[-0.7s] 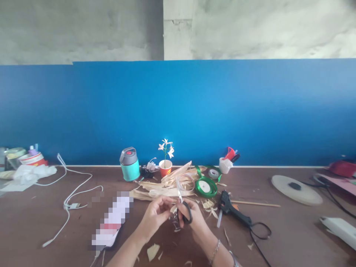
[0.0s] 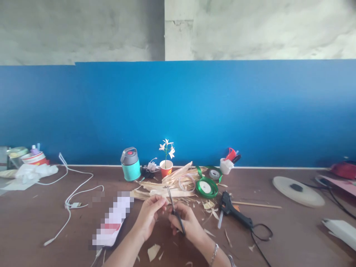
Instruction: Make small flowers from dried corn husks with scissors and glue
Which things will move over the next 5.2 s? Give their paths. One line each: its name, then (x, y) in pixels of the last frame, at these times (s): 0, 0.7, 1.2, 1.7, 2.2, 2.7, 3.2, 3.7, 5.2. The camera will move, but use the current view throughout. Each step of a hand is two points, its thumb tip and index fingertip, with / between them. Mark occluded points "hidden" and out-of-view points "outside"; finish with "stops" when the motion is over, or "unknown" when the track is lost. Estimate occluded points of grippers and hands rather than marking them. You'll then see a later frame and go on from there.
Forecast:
black-handled scissors: (174, 211) (172, 214) (171, 214) (171, 214) (171, 214) (171, 214) (171, 214) (171, 215) (189, 199)
small corn husk petal piece: (166, 200) (164, 198) (163, 197) (163, 198) (161, 196) (158, 193) (157, 193) (155, 193) (167, 204)
right hand: (166, 217)/(169, 213) (165, 223)/(167, 219) (165, 221)/(167, 219) (164, 221)/(167, 220) (165, 221)/(168, 221) (165, 222)/(167, 222) (165, 223)/(167, 223) (164, 224)/(168, 224) (192, 205)/(195, 201)

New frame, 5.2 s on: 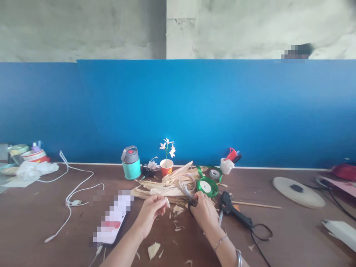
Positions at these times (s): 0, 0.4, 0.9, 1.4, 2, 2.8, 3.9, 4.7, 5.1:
small corn husk petal piece: (167, 202) (169, 204) (173, 206) (174, 209) hidden hidden hidden hidden hidden
corn husk flower head: (212, 207) (212, 207) (212, 207) (212, 207) (212, 207) (212, 207) (212, 207) (213, 196) (213, 192)
left hand: (168, 200)/(166, 206) (169, 200)/(168, 208) (171, 209)/(175, 202) (170, 208)/(170, 212) (168, 202)/(168, 207) (156, 207)/(167, 208) (162, 199)/(167, 188) (153, 196)/(158, 189) (154, 196)/(159, 190)
right hand: (192, 205)/(195, 200) (188, 199)/(186, 196) (175, 208)/(175, 215) (179, 209)/(175, 212) (185, 200)/(181, 195) (189, 202)/(180, 201) (179, 211)/(172, 210) (201, 197)/(199, 193) (215, 199)/(211, 195)

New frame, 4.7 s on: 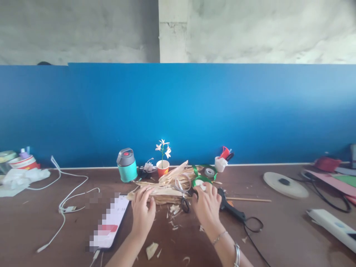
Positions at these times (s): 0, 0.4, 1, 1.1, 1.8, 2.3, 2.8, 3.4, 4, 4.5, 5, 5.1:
corn husk flower head: (208, 193) (208, 189) (182, 196) (182, 201) (178, 205) (174, 207) (174, 210) (175, 210) (176, 210) (174, 213) (175, 206) (175, 206)
left hand: (150, 197)/(155, 190) (151, 197)/(156, 191) (160, 201)/(164, 197) (161, 202)/(165, 198) (164, 205)/(169, 203) (170, 206)/(171, 211) (173, 207)/(172, 209) (173, 208)/(173, 213) (174, 210)/(173, 218) (173, 208)/(170, 214) (172, 209)/(173, 217) (173, 208)/(176, 217)
right hand: (197, 195)/(195, 191) (210, 197)/(206, 193) (184, 202)/(183, 191) (184, 206)/(183, 194) (181, 203)/(181, 196) (176, 207)/(176, 202) (176, 207)/(177, 212) (176, 211)/(178, 215) (177, 214)/(177, 213) (175, 215)/(176, 216) (176, 204)/(178, 208) (175, 205)/(178, 209)

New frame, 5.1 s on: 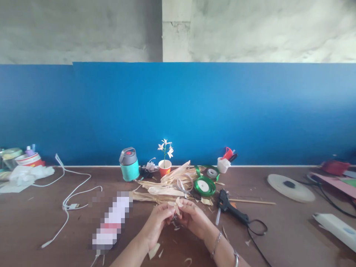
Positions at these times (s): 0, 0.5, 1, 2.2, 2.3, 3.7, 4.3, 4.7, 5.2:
corn husk flower head: (177, 206) (176, 206) (187, 195) (200, 203) stops
wide corn husk sheet: hidden hidden hidden (163, 183) (156, 176) (160, 191) (163, 190) (163, 190) (160, 191)
left hand: (175, 209)/(178, 217) (178, 208)/(180, 213) (165, 198)/(165, 203) (149, 200)/(154, 197) (150, 196)/(153, 193) (157, 193)/(155, 197) (157, 193)/(157, 201) (157, 193)/(156, 201) (163, 195)/(162, 199)
right hand: (177, 205)/(180, 209) (177, 207)/(178, 209) (189, 193)/(189, 198) (166, 185)/(161, 184) (167, 182)/(166, 187) (163, 188)/(165, 194) (167, 186)/(169, 190) (169, 189)/(169, 191) (171, 194)/(169, 200)

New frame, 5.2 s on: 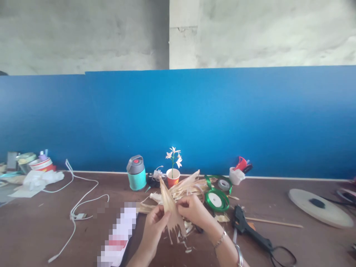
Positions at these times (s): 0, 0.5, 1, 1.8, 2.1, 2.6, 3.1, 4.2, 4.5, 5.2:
wide corn husk sheet: (170, 208) (166, 207) (163, 198) (162, 193) stops
thin corn husk strip: hidden (185, 194) (198, 182) (192, 180) (194, 181) (194, 182) (197, 180) (184, 184) stops
left hand: (172, 211)/(171, 214) (170, 210)/(166, 217) (162, 193)/(161, 195) (191, 194)/(189, 199) (194, 194)/(193, 204) (195, 202)/(191, 206) (186, 204)/(183, 206) (178, 183)/(177, 189) (177, 183)/(174, 190) (184, 185)/(186, 191)
right hand: (181, 209)/(179, 216) (190, 196)/(187, 200) (191, 187)/(191, 193) (186, 189)/(190, 195) (187, 189)/(188, 195) (189, 188)/(196, 194) (194, 182)/(201, 190) (191, 183)/(190, 190) (187, 195)/(186, 196) (184, 190)/(185, 193)

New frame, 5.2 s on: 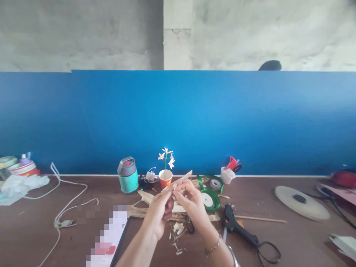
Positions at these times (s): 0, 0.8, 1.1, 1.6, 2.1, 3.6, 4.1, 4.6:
left hand: (175, 186)/(178, 193) (171, 185)/(172, 192) (171, 185)/(172, 191) (179, 193)/(174, 205) (174, 193)/(172, 196) (176, 194)/(178, 197) (174, 189)/(173, 194) (171, 188)/(171, 194)
right hand: (175, 192)/(176, 194) (177, 192)/(174, 194) (179, 190)/(181, 202) (179, 192)/(178, 200) (177, 191)/(178, 198) (178, 192)/(181, 199) (178, 194)/(180, 197) (183, 191)/(185, 195)

